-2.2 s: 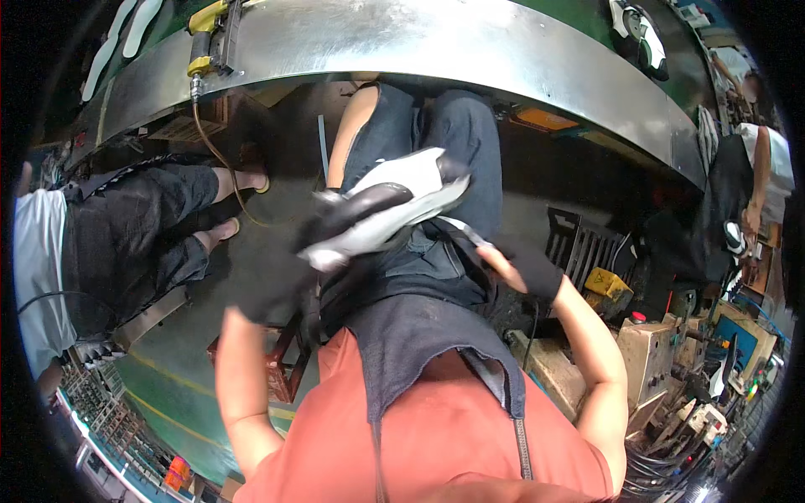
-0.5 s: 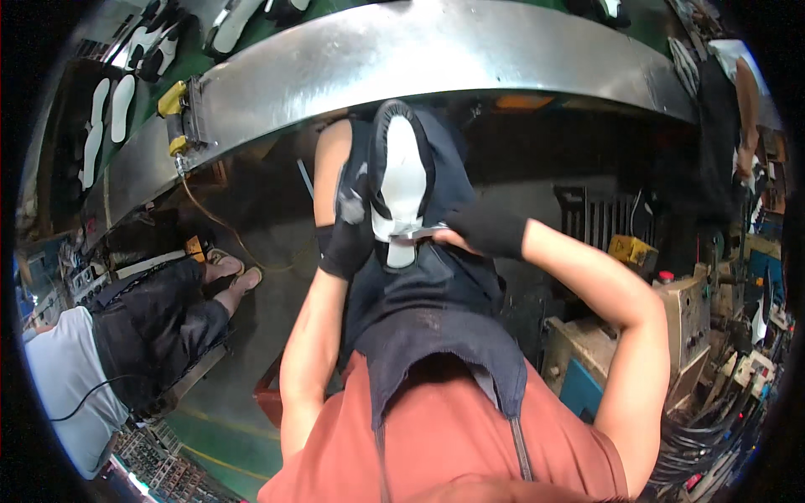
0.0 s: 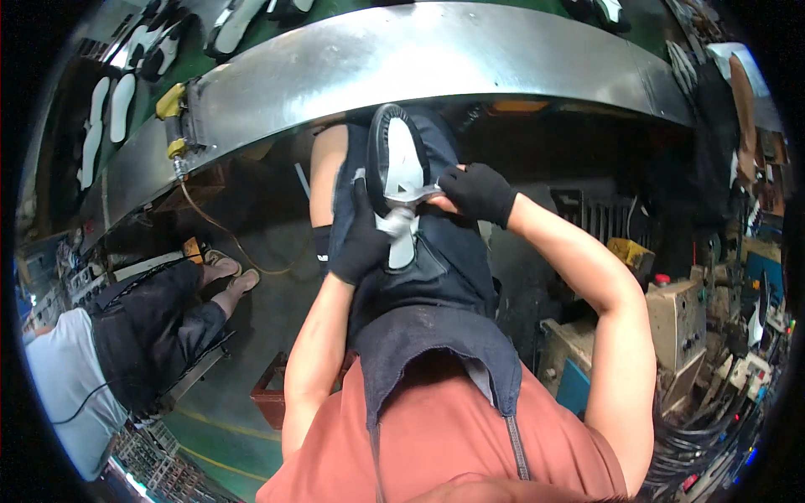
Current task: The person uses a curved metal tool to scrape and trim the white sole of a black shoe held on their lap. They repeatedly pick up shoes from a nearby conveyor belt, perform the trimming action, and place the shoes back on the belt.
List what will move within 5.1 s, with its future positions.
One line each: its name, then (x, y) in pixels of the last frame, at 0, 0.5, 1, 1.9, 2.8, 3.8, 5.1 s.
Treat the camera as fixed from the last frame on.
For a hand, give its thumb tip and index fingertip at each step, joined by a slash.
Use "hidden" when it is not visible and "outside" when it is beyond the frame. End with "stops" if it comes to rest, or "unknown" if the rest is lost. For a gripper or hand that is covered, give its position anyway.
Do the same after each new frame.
curved metal lasting pliers: (421, 195) (429, 207) (454, 204) (426, 189) (474, 221) (452, 218) (403, 197)
black and white shoe: (398, 182) (406, 185) (408, 179) (406, 186) (410, 157) outside outside
black and white shoe: hidden hidden hidden hidden outside outside (370, 179)
left hand: (398, 204)/(372, 174) (368, 191)/(379, 179) (410, 195)/(376, 167) (382, 171)/(384, 157) (429, 170)/(383, 108) (241, 203)/(234, 207) (358, 133)/(369, 130)
right hand: (435, 205)/(452, 191) (447, 222)/(464, 220) (467, 224)/(487, 216) (437, 206)/(457, 207) (476, 228)/(461, 242) (459, 216)/(447, 245) (421, 216)/(405, 239)

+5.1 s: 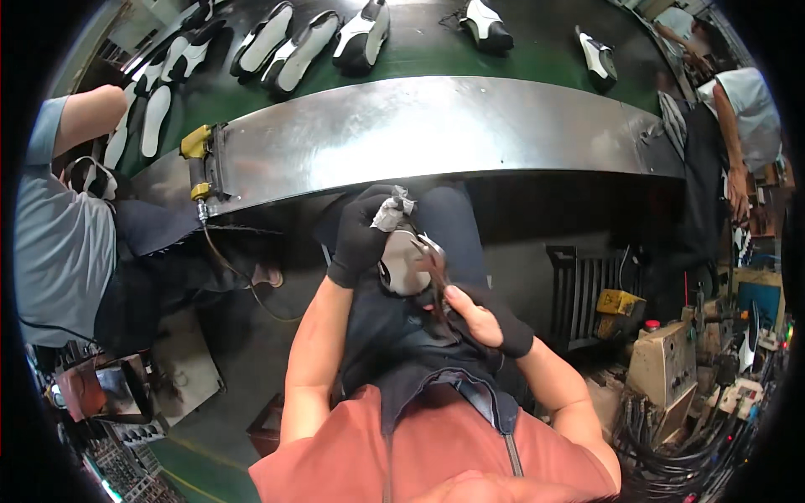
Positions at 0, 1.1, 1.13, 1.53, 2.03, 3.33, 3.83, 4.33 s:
curved metal lasting pliers: (434, 270) (422, 274) (423, 273) (427, 256) (420, 269) (433, 352) (426, 245) (429, 274)
black and white shoe: (405, 251) (407, 254) (406, 255) (404, 251) (408, 256) (405, 295) (406, 247) (413, 241)
left hand: (401, 211)/(409, 207) (382, 207)/(414, 212) (383, 208)/(413, 213) (397, 207)/(412, 207) (391, 213)/(420, 216) (389, 292)/(407, 261) (388, 240)/(371, 224) (415, 279)/(387, 252)
right hand: (450, 289)/(432, 307) (434, 278)/(399, 288) (435, 276)/(406, 283) (434, 278)/(429, 296) (436, 275)/(408, 291) (410, 351)/(402, 333) (430, 248)/(425, 279) (439, 282)/(447, 290)

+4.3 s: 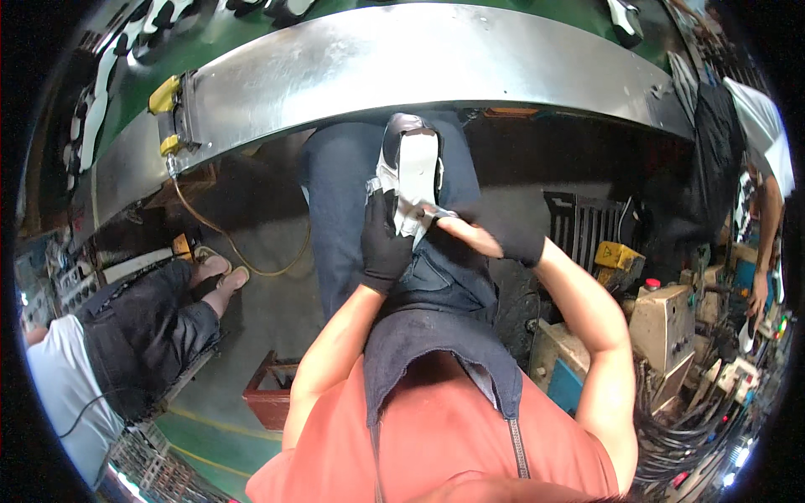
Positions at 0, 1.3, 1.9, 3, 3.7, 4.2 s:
curved metal lasting pliers: (430, 211) (431, 199) (465, 232) (404, 265) (423, 225) (479, 223)
black and white shoe: (411, 176) (418, 178) (417, 206) (411, 183) (430, 184) (488, 103)
left hand: (414, 218)/(382, 189) (422, 231)/(396, 202) (422, 236)/(389, 201) (391, 204)/(384, 187) (420, 216)/(393, 172) (451, 159)/(429, 118)
right hand: (442, 220)/(450, 229) (450, 216)/(456, 214) (481, 249)/(483, 251) (434, 254)/(447, 244) (454, 244)/(471, 228) (477, 232)/(464, 243)

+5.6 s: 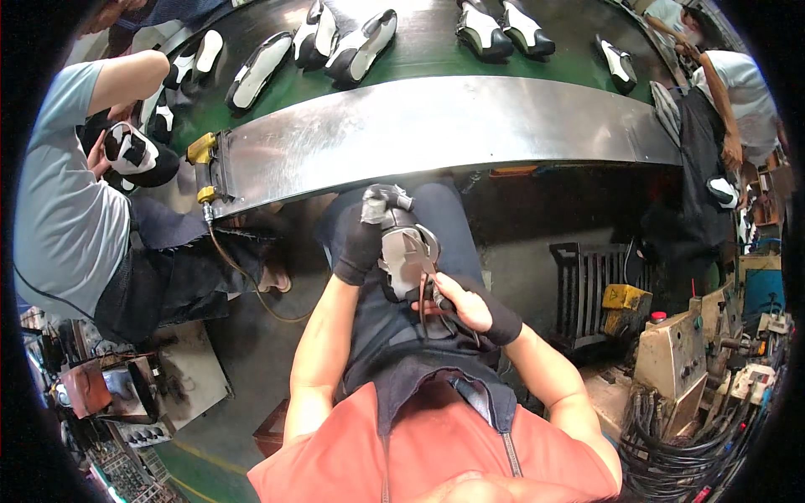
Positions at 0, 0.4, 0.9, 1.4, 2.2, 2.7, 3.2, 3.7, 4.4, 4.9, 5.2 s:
curved metal lasting pliers: (425, 267) (432, 269) (425, 262) (419, 254) (414, 254) (436, 336) (433, 242) (430, 279) (446, 279) (497, 279) (459, 281)
black and white shoe: (405, 251) (403, 253) (401, 252) (405, 250) (399, 240) (402, 285) (412, 263) (415, 260) (414, 260) (368, 288) (420, 259)
left hand: (389, 202)/(404, 204) (394, 217)/(408, 216) (388, 213)/(401, 202) (393, 213)/(409, 207) (392, 220)/(414, 218) (369, 259)/(393, 246) (379, 246)/(382, 238) (412, 277)/(404, 251) (411, 290)/(410, 278) (364, 297)/(347, 257) (419, 293)/(395, 261)
right hand: (440, 277)/(417, 293) (445, 271)/(420, 300) (435, 269)/(433, 294) (430, 257)/(414, 287) (417, 275)/(413, 282) (436, 346)/(436, 331) (441, 237)/(429, 263) (447, 286)/(455, 295) (458, 291)/(464, 302) (502, 295)/(503, 311) (475, 294)/(480, 301)

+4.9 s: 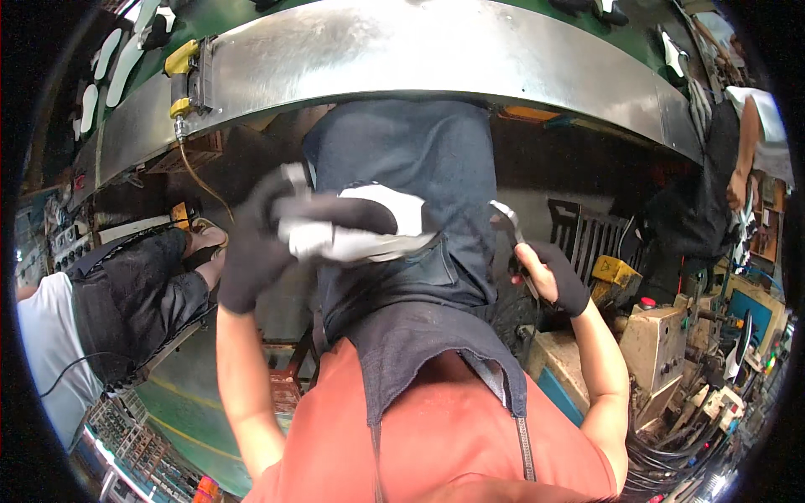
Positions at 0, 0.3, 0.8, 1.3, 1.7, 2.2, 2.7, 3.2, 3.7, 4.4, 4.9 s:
curved metal lasting pliers: (509, 229) (467, 224) (422, 221) (432, 222) (444, 219) (408, 298) (469, 221) (467, 186) (480, 195) (441, 204) (419, 202)
black and white shoe: (362, 224) (424, 191) (416, 180) (412, 182) (424, 182) (428, 182) (462, 83) outside stops
black and white shoe: outside outside outside outside outside outside outside outside (336, 183) (425, 187) (419, 183)
left hand: (354, 234)/(337, 181) (418, 231)/(393, 191) (391, 205)/(391, 177) (376, 180)/(390, 165) (408, 185)/(407, 167) (433, 225)/(412, 161) (475, 65)/(467, 49) outside (292, 157)/(296, 131) (413, 145)/(433, 148) (396, 137)/(424, 144)
right hand: (514, 248)/(510, 265) (485, 242)/(487, 250) (442, 227)/(463, 210) (450, 233)/(461, 225) (461, 232)/(478, 219) (431, 289)/(441, 266) (469, 230)/(457, 235) (471, 189)/(459, 219) (487, 204)/(471, 233) (458, 215)/(434, 242) (435, 213)/(407, 236)

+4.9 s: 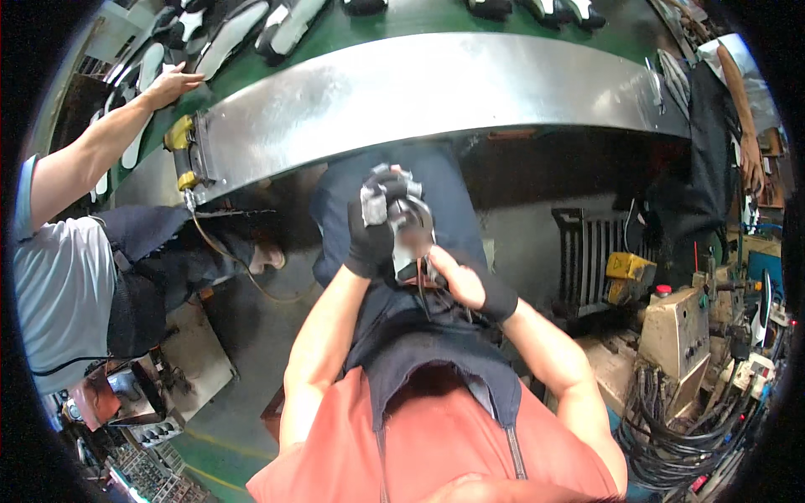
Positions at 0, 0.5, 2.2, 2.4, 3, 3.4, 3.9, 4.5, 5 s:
curved metal lasting pliers: (416, 241) (455, 358) (447, 254) (450, 251) (449, 284) (462, 284) (420, 271) (421, 247) (425, 248)
black and white shoe: (407, 229) (414, 299) (415, 238) (415, 236) (420, 235) (385, 266) (422, 219) (404, 205) (400, 214)
left hand: (385, 188)/(411, 190) (410, 291)/(397, 262) (420, 256)/(403, 227) (407, 265)/(406, 251) (434, 298)/(391, 257) (371, 304)/(346, 252) (423, 274)/(397, 238) (400, 245)/(401, 225) (377, 217)/(387, 207)
right hand: (431, 250)/(410, 274) (452, 352)/(450, 336) (458, 260)/(461, 261) (465, 268)/(466, 275) (454, 297)/(452, 291) (474, 296)/(479, 304) (441, 271)/(464, 265) (447, 251)/(462, 243) (440, 260)/(456, 257)

